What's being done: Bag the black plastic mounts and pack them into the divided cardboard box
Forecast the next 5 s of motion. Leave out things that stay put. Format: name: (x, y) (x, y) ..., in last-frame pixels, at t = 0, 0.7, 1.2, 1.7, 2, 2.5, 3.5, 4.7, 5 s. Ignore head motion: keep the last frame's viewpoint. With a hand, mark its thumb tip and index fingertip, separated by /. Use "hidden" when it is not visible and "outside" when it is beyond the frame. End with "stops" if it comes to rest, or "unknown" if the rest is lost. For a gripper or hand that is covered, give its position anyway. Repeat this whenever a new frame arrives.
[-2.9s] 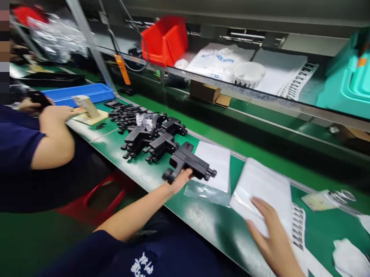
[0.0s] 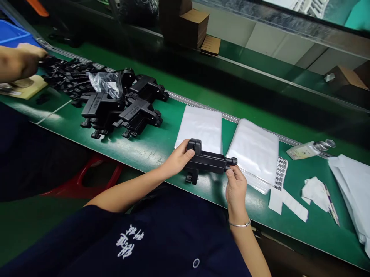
black plastic mount: (207, 162) (201, 156) (214, 159) (212, 173) (221, 169) (209, 160) (205, 155) (207, 157) (200, 154)
small barcode sticker: hidden hidden hidden hidden hidden hidden hidden (317, 211) (290, 198)
left hand: (195, 151)/(196, 145) (187, 138)/(191, 140) (201, 151)/(204, 138) (210, 145)/(214, 148) (200, 188)/(213, 157) (188, 152)/(198, 153) (224, 157)/(222, 148) (279, 202)/(280, 178) (198, 141)/(199, 136)
right hand: (226, 168)/(223, 165) (220, 170)/(220, 158) (228, 163)/(225, 156) (217, 169)/(211, 161) (233, 172)/(225, 161) (227, 163)/(224, 161) (287, 196)/(284, 196) (323, 220)/(316, 216) (295, 197)/(289, 196)

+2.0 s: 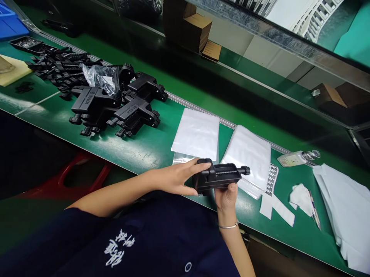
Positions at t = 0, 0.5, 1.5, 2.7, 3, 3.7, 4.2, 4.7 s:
black plastic mount: (219, 175) (207, 165) (202, 160) (204, 162) (197, 158) (197, 165) stops
small barcode sticker: hidden hidden hidden (303, 217) (280, 204) (202, 167) stops
left hand: (197, 194)/(212, 163) (187, 156)/(196, 157) (221, 162)/(219, 153) (270, 208)/(272, 185) (196, 145)/(197, 139) (192, 160)/(198, 151) (192, 160)/(198, 151) (191, 175)/(200, 174)
right hand: (230, 178)/(222, 166) (225, 169)/(221, 166) (277, 202)/(274, 201) (308, 226)/(303, 222) (284, 204)/(279, 203) (207, 164)/(207, 169) (206, 165)/(205, 169) (211, 166)/(209, 166)

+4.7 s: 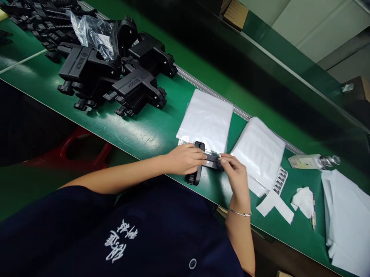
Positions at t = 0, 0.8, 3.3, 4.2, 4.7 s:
black plastic mount: (205, 160) (206, 165) (240, 192) (211, 154) (200, 182)
clear plastic bag: (188, 143) (188, 143) (213, 151) (208, 156) (204, 165)
small barcode sticker: (210, 163) (205, 166) hidden hidden (195, 180)
left hand: (197, 168)/(207, 168) (192, 138)/(196, 136) (208, 156)/(212, 155) (247, 224)/(266, 222) (208, 173)/(213, 154)
right hand: (220, 161)/(217, 161) (215, 175)/(220, 158) (240, 182)/(231, 169) (216, 169)/(218, 157) (265, 189)/(276, 171)

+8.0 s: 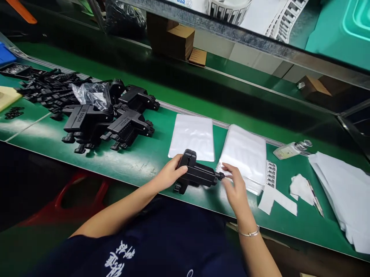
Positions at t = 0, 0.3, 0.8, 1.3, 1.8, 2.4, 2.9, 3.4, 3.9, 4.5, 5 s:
black plastic mount: (197, 174) (197, 171) (201, 167) (189, 178) (192, 167) (200, 161) (190, 149) (193, 160) (194, 163) (188, 148) (200, 171)
left hand: (189, 165)/(189, 160) (189, 172)/(188, 158) (182, 171)/(193, 161) (177, 166)/(185, 158) (181, 161)/(180, 151) (190, 157)/(189, 147) (173, 135)/(179, 142) (176, 143)/(182, 148) (180, 147)/(186, 147) (171, 136)/(176, 142) (192, 167)/(198, 142)
right hand: (219, 177)/(217, 166) (222, 170)/(216, 173) (222, 175)/(224, 167) (215, 197)/(210, 188) (222, 171)/(216, 164) (220, 167)/(217, 163) (197, 184)/(192, 173) (221, 175)/(228, 158) (215, 173)/(231, 157) (195, 185)/(190, 175) (212, 164)/(204, 165)

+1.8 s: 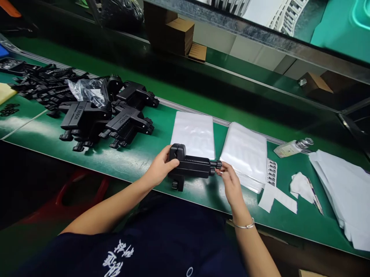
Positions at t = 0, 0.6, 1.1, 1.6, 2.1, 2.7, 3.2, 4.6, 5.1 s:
black plastic mount: (192, 165) (200, 160) (190, 148) (193, 159) (194, 162) (189, 146) (201, 170) (187, 169) (191, 160)
left hand: (181, 159)/(180, 150) (190, 156)/(189, 146) (173, 133)/(179, 140) (176, 142)/(182, 146) (180, 145)/(186, 145) (170, 134)/(176, 140) (193, 166)/(198, 140) (190, 147)/(198, 152) (198, 150)/(195, 140)
right hand: (223, 170)/(217, 163) (221, 166)/(218, 161) (198, 183)/(192, 171) (222, 174)/(229, 157) (216, 172)/(232, 155) (196, 184)/(190, 174) (213, 163)/(204, 163) (189, 182)/(196, 165) (283, 193)/(277, 195)

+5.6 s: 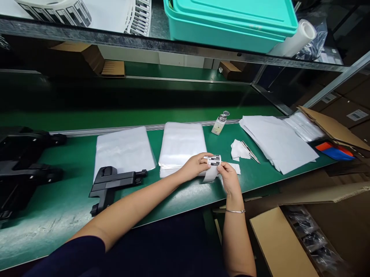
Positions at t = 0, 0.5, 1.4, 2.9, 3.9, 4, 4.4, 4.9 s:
black plastic mount: (114, 184) (114, 184) (123, 191) (113, 195) (113, 197) (123, 186) (137, 172) (147, 176)
small barcode sticker: hidden (215, 165) (131, 189) (127, 192) (123, 198) (135, 186) (148, 175) (157, 169)
left hand: (211, 167)/(213, 157) (212, 165)/(214, 162) (116, 189)/(121, 174) (115, 203)/(128, 197) (118, 177)/(125, 170) (126, 182)/(131, 172) (119, 179)/(127, 177) (102, 164)/(108, 167)
right hand: (218, 165)/(217, 169) (218, 169)/(216, 169) (137, 181)/(141, 186) (132, 181)/(136, 188) (139, 197)/(131, 179) (148, 190)/(144, 171) (162, 182)/(163, 164) (165, 177)/(171, 161)

